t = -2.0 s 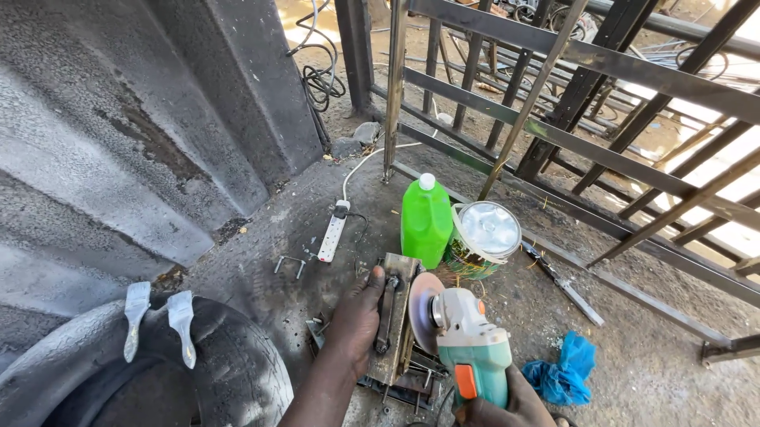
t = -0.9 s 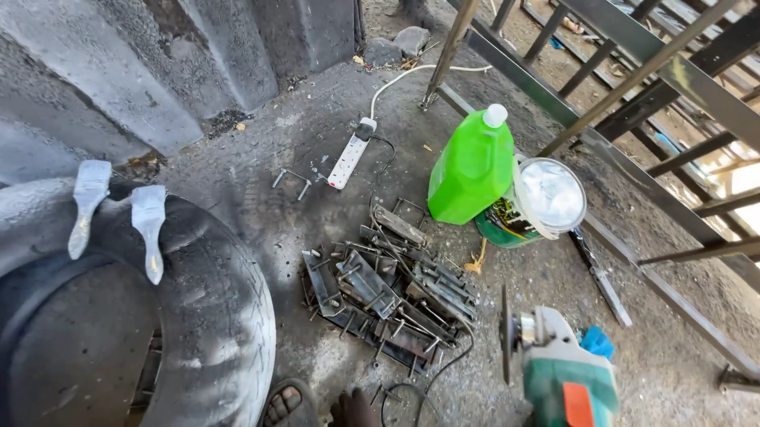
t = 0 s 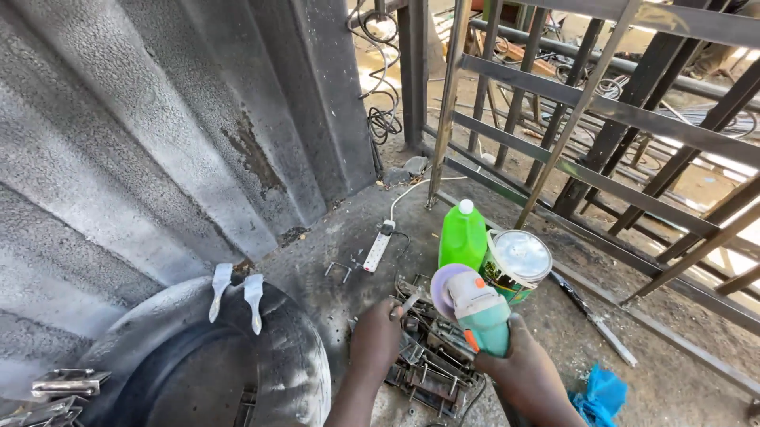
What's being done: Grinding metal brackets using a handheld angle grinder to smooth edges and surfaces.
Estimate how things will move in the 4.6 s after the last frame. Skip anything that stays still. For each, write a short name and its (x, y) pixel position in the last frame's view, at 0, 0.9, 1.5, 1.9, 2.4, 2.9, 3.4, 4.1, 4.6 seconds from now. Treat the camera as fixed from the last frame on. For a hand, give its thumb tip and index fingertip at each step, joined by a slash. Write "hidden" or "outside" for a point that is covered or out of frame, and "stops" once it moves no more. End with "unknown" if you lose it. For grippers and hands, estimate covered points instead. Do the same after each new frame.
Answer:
teal angle grinder: (477, 311) (456, 313) (483, 317) (479, 319) (487, 313) (481, 318) (447, 327) stops
thin metal handle bar: (404, 307) (400, 317) (397, 299) (398, 295) (396, 293) (346, 276) (351, 269) (363, 280) (361, 283)
left hand: (396, 315)/(399, 308) (384, 333)/(393, 307) (384, 315)/(385, 290) (384, 310)/(391, 280) (389, 300)/(402, 294) (317, 238)/(343, 251) (339, 241)/(342, 244) (330, 249)/(341, 256) (333, 256)/(333, 260)
right hand: (478, 361)/(497, 329) (462, 363)/(484, 331) (480, 352)/(479, 328) (479, 354)/(475, 328) (484, 349)/(481, 323) (475, 360)/(484, 325) (446, 368)/(463, 336) (453, 366)/(470, 340) (452, 371)/(465, 331)

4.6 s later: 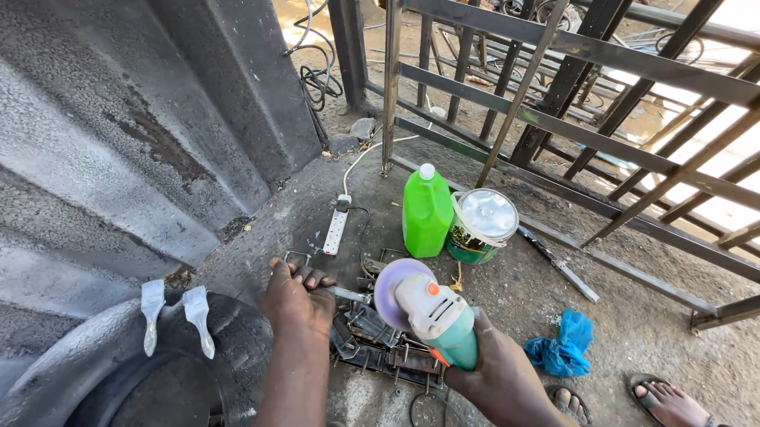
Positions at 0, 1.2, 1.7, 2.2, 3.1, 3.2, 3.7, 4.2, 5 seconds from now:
teal angle grinder: (437, 318) (420, 338) (422, 337) (421, 335) (427, 329) (429, 326) (440, 324) (448, 318) (435, 323)
thin metal handle bar: (328, 288) (326, 291) (324, 285) (325, 282) (333, 280) (334, 278) (343, 276) (332, 277) (326, 288)
left hand: (288, 262)/(289, 269) (287, 267)/(296, 263) (283, 258)/(298, 257) (286, 254)/(308, 252) (298, 251)/(318, 262) (301, 245)/(319, 260) (313, 245)/(326, 265) (295, 258)/(302, 270) (266, 281)/(272, 286)
right hand: (449, 374)/(454, 321) (442, 391)/(455, 348) (441, 392)/(456, 349) (438, 390)/(452, 349) (443, 387)/(459, 350) (445, 385)/(458, 345) (455, 379)/(452, 332) (459, 372)/(453, 321) (443, 380)/(454, 334)

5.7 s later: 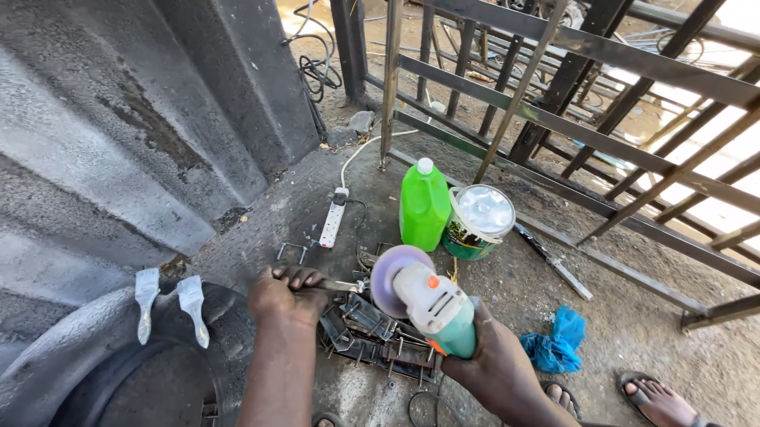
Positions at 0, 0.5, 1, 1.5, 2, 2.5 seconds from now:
teal angle grinder: (435, 308) (435, 310) (432, 307) (469, 332) (480, 347) (521, 352)
thin metal handle bar: (323, 283) (321, 281) (300, 285) outside outside outside
left hand: (246, 280)/(274, 278) (277, 270)/(274, 273) (284, 269)/(283, 252) outside/(148, 413) outside outside
right hand: (442, 362)/(456, 308) (446, 366)/(457, 310) (436, 360)/(440, 313) (468, 382)/(460, 333) (467, 365)/(466, 342) (510, 350)/(506, 335)

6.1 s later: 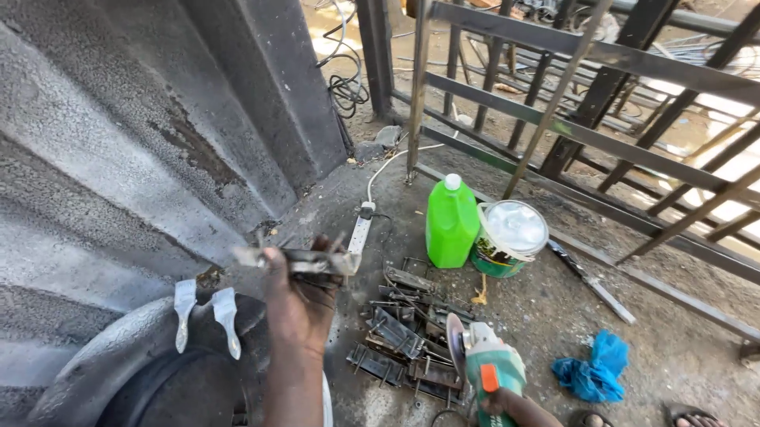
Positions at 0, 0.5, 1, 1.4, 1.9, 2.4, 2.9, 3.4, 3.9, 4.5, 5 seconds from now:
teal angle grinder: hidden hidden (482, 350) (475, 345) (464, 355) (458, 353) (459, 365) (458, 359) (459, 358) (460, 352) (464, 352)
metal bracket plate with handle: (299, 261) (281, 273) (337, 272) (368, 259) (390, 264) (380, 265) stops
left hand: (275, 253)/(280, 232) (247, 271)/(288, 251) (304, 250)/(335, 257) (339, 248)/(354, 252) (355, 253)/(365, 244) (351, 255)/(360, 245) (341, 255)/(351, 242) (344, 254)/(363, 242) (348, 253)/(356, 238) stops

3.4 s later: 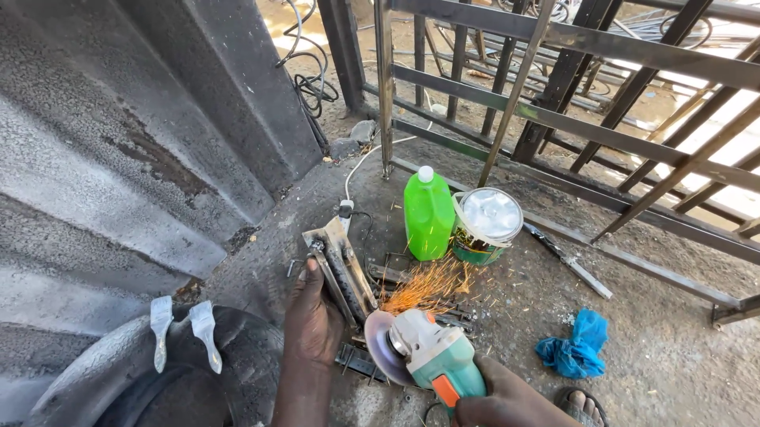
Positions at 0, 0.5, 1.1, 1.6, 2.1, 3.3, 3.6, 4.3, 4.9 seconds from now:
teal angle grinder: (435, 358) (437, 357) (438, 350) (440, 350) (438, 341) (452, 311) (443, 320) (443, 331) (445, 325)
metal bracket plate with handle: (342, 275) (342, 274) (340, 276) (339, 278) (330, 279) (389, 322) (383, 326) (376, 322) (369, 315)
left hand: (313, 262)/(334, 247) (316, 261)/(326, 244) (312, 261)/(327, 250) (311, 263)/(324, 248) (313, 270)/(256, 298) (383, 295)/(395, 296) (363, 302)/(348, 295) (359, 288)/(372, 297) (349, 313)/(349, 297)
right hand: (454, 411)/(429, 369) (457, 418)/(434, 366) (457, 407)/(443, 362) (456, 413)/(443, 353) (455, 405)/(451, 342) (458, 366)/(456, 308) (448, 374)/(456, 328) (456, 389)/(450, 338) (456, 382)/(453, 331)

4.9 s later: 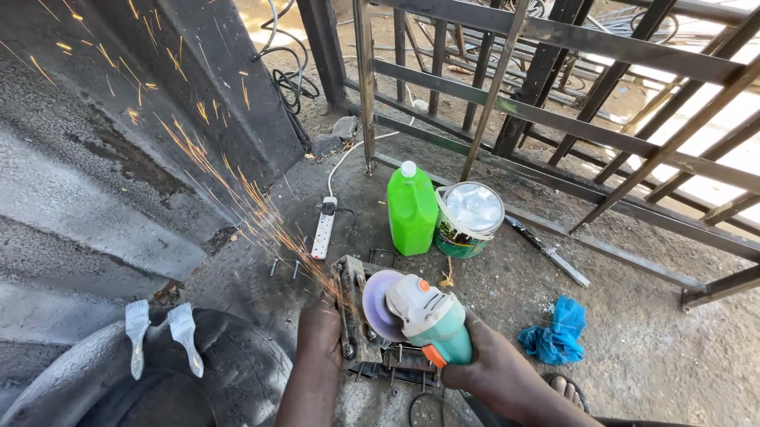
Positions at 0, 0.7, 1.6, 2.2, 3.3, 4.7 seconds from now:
teal angle grinder: (430, 318) (435, 320) (425, 334) (429, 328) (435, 322) (449, 328)
metal bracket plate with handle: (355, 311) (356, 301) (350, 295) (353, 299) (354, 300) (361, 307)
left hand: (334, 310)/(334, 293) (339, 264)/(353, 260) (333, 261)/(349, 269) (336, 268)/(355, 269) (338, 267)/(352, 268) (351, 266)/(363, 278)
right hand: (442, 374)/(438, 323) (446, 384)/(437, 336) (442, 397)/(425, 333) (445, 391)/(432, 350) (445, 379)/(438, 341) (458, 368)/(446, 341)

